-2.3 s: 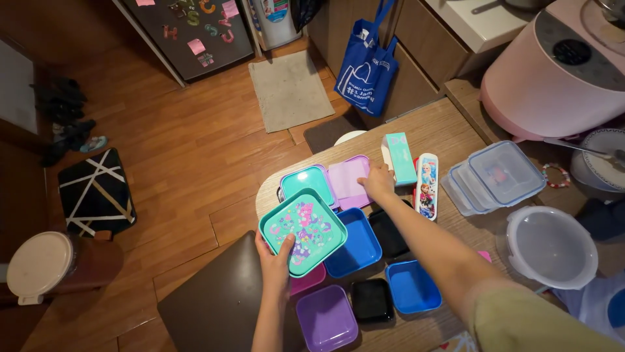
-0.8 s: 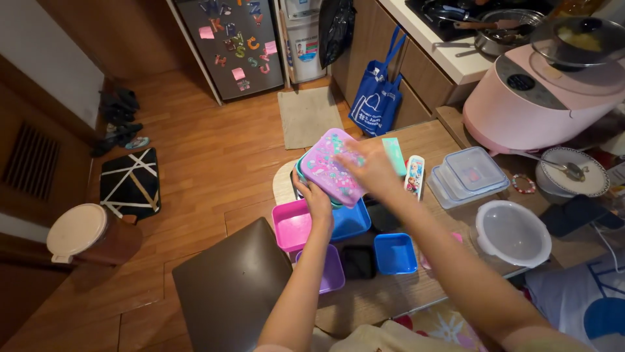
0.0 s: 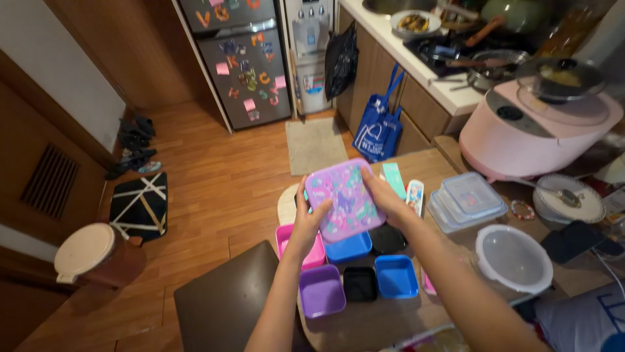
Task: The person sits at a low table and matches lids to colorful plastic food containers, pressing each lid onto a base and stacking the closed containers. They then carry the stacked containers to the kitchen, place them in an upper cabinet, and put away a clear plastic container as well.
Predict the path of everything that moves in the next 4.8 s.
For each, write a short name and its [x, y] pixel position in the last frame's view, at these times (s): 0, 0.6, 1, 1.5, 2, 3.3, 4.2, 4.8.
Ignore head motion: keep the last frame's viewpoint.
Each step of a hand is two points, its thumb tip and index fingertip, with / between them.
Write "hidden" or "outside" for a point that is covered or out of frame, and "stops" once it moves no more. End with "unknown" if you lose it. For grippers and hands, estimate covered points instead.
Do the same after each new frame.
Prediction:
large teal container: hidden hidden hidden hidden hidden [445, 207] [462, 205] [462, 205]
large lilac lid with teal and purple pattern: [344, 199] [337, 209] [338, 208] [350, 199] [344, 213] [467, 189] [487, 190] [487, 190]
open pink container: [301, 246] [301, 246] [301, 246] [301, 246] [301, 246] [301, 246] [301, 246] [302, 265]
left hand: [329, 203]/[307, 177] [320, 192]/[311, 190] [325, 190]/[316, 190] [325, 199]/[313, 195] [326, 198]/[326, 203] [349, 202]/[343, 206] [307, 222]/[308, 223] [288, 271]/[264, 265]
right hand: [365, 169]/[352, 179] [352, 193]/[347, 189] [356, 189]/[349, 186] [382, 173]/[362, 180] [367, 193]/[355, 201] [497, 195]/[490, 204] [409, 206]/[418, 196] [363, 234]/[365, 223]

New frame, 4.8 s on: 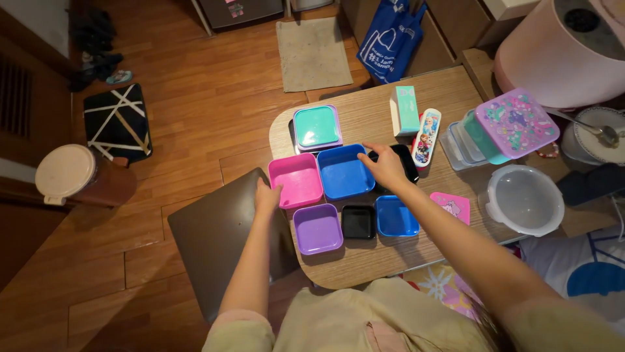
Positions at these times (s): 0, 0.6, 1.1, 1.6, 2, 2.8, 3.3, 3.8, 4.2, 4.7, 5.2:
open pink container: [296, 180] [297, 176] [296, 176] [286, 156] stops
purple container: [317, 229] [317, 229] [317, 229] [317, 229] [321, 235] [324, 158] [318, 125] [281, 102] [275, 95] [292, 111] [310, 127]
small pink box with cartoon lid: [450, 208] [450, 208] [450, 208] [452, 217] [447, 194] [323, 157] [319, 123] [285, 108] [277, 101] hidden hidden
teal mermaid lid: [316, 126] [316, 126] [316, 126] [316, 126] [316, 126] [316, 126] [316, 126] [308, 104] [335, 57] [324, 94] [320, 102]
left hand: [281, 184]/[258, 176] [278, 176]/[254, 175] [283, 186]/[266, 187] [282, 187]/[258, 183] [294, 205]/[273, 200] [303, 151]/[297, 141] [302, 130]/[297, 123] [264, 117]/[262, 112] [255, 109]/[253, 104] [316, 101]/[300, 80] [310, 102]/[306, 92]
right hand: [360, 156]/[365, 144] [388, 157]/[393, 144] [439, 160]/[445, 150] [446, 212]/[460, 214] [444, 186]/[471, 179] [337, 148]/[351, 133] [351, 106]/[354, 104] [324, 121]/[328, 119] [351, 58]/[351, 53] [337, 60]/[336, 61] [330, 77]/[327, 87]

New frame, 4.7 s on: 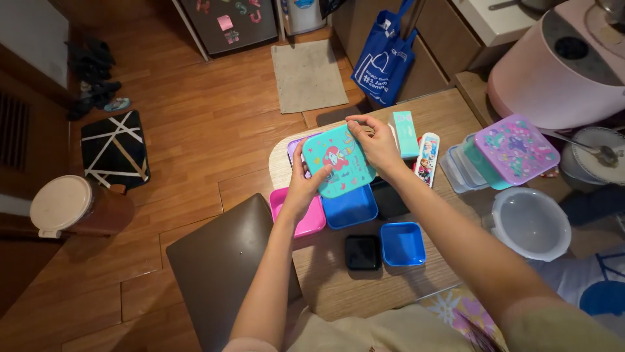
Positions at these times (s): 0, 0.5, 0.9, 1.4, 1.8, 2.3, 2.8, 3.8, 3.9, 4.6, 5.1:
open pink container: [301, 214] [301, 214] [301, 210] [316, 182] [298, 179] [278, 183] [302, 144] [322, 152] [324, 149] [323, 155] [317, 147]
purple container: [305, 185] [326, 197] [343, 206] hidden hidden hidden hidden hidden hidden hidden hidden
teal mermaid lid: [337, 160] [333, 161] [347, 166] [318, 173] [299, 176] [279, 186] [302, 144] hidden hidden hidden hidden
lilac lid with cat picture: [296, 149] [296, 149] [296, 149] [296, 149] [296, 149] [319, 145] [301, 183] [324, 202] [326, 208] [329, 213] [328, 200]
left hand: [328, 168]/[308, 142] [322, 168]/[315, 153] [282, 221]/[262, 211] [286, 188]/[277, 177] [286, 180]/[264, 172] [259, 179]/[249, 175] [275, 169]/[296, 158] [313, 196]/[284, 163] [317, 201]/[287, 163] [319, 188]/[295, 165] [316, 196]/[301, 162]
right hand: [349, 123]/[346, 121] [342, 141]/[337, 146] [369, 169]/[362, 172] [333, 181]/[347, 178] [348, 149]/[353, 153] [341, 147]/[346, 152] [344, 192]/[338, 179] [351, 173]/[352, 155] [363, 162]/[345, 160] [367, 157]/[348, 162] [348, 163]/[339, 156]

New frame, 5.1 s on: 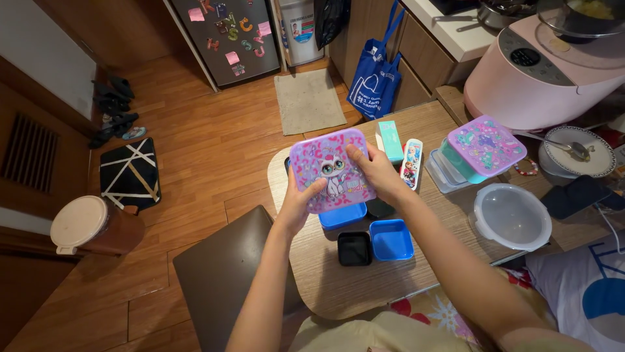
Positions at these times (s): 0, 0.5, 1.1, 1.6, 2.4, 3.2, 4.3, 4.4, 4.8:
open pink container: [320, 138] [313, 129] [338, 204] [480, 162] [471, 143] stops
lilac lid with cat picture: [332, 170] [325, 166] [335, 174] [489, 130] [503, 126] stops
small black container: [354, 248] [354, 248] [354, 248] [354, 248] [354, 248] [316, 206] [283, 145] [284, 146] [280, 149]
small blue lid with turtle picture: hidden hidden hidden [309, 169] [309, 169] [309, 169] [312, 153] stops
left hand: [321, 179]/[306, 154] [319, 180]/[298, 151] [321, 172]/[306, 166] [331, 168]/[325, 167] [303, 208]/[294, 207] [304, 221]/[300, 202] [275, 162]/[271, 155] stops
right hand: [349, 147]/[340, 146] [347, 152]/[349, 122] [353, 151]/[349, 146] [515, 129]/[501, 121] [541, 126]/[542, 123] [339, 161]/[340, 158] [329, 165]/[330, 165] [329, 166]/[328, 165] [330, 160]/[330, 159]

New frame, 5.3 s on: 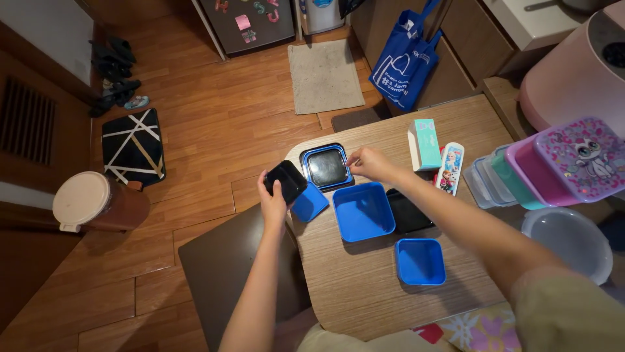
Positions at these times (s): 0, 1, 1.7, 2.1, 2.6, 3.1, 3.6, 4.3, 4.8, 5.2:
small black container: [285, 182] [261, 205] [325, 181] [334, 185] [371, 206] hidden hidden hidden [478, 187] hidden
small blue lid with turtle picture: [310, 202] [306, 217] [350, 171] [363, 169] [367, 170] [374, 182] [371, 190] [452, 199] [506, 189] [414, 151]
small blue container: [420, 261] [420, 261] [420, 261] [420, 261] [420, 261] [420, 261] [420, 261] [407, 256] [390, 223] [364, 162]
left hand: [277, 182]/[265, 172] [253, 200]/[244, 191] [342, 174]/[319, 149] [350, 172]/[320, 146] [360, 180]/[336, 144] [365, 179]/[361, 167] [364, 175]/[358, 179] [400, 256]/[376, 241] [374, 225]/[361, 197] [341, 152]/[341, 141]
right hand: [351, 170]/[349, 165] [310, 238]/[313, 233] [378, 168]/[376, 164] [389, 172]/[390, 148] [391, 173]/[398, 143] [396, 153]/[379, 160] [388, 161]/[374, 172] [478, 165]/[454, 178] [524, 169]/[488, 166] [434, 134]/[424, 125]

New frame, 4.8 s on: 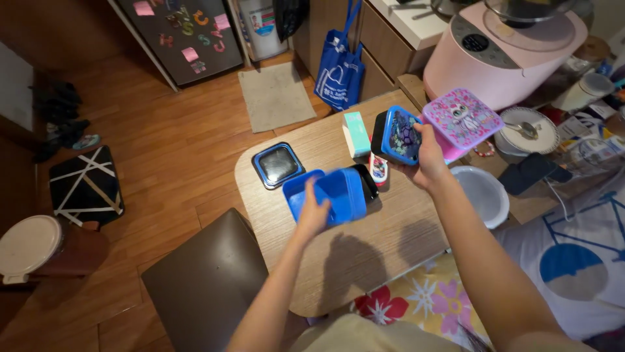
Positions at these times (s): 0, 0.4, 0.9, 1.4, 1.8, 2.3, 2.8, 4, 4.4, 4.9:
small blue lid with turtle picture: [403, 136] [331, 117] [285, 128] [238, 145] [242, 148] [250, 144] hidden hidden hidden hidden
small blue container: [339, 197] [299, 138] [278, 123] [232, 135] [236, 140] [243, 137] [247, 126] hidden hidden hidden
black lid with turtle picture: [277, 164] [277, 164] [281, 159] [284, 157] [295, 160] [288, 120] [278, 138] [350, 144] [402, 156] [331, 133]
large black container: [365, 183] [365, 183] [365, 183] [365, 183] [365, 183] [365, 183] [365, 183] [365, 183] [360, 193] [299, 121]
left hand: [326, 202]/[312, 180] [282, 134]/[283, 130] [277, 124]/[260, 118] [218, 141]/[217, 140] [222, 146]/[223, 146] [237, 140]/[226, 141] [268, 134]/[252, 123] [308, 136]/[331, 141] [354, 176]/[355, 174] [296, 127]/[293, 120]
right hand: [417, 123]/[394, 127] [344, 103]/[339, 101] [301, 112]/[304, 97] [297, 158]/[305, 153] [310, 156]/[317, 150] [297, 126]/[299, 119] [288, 122]/[293, 109] [362, 116]/[367, 124] [427, 128]/[412, 139] [346, 111]/[345, 108]

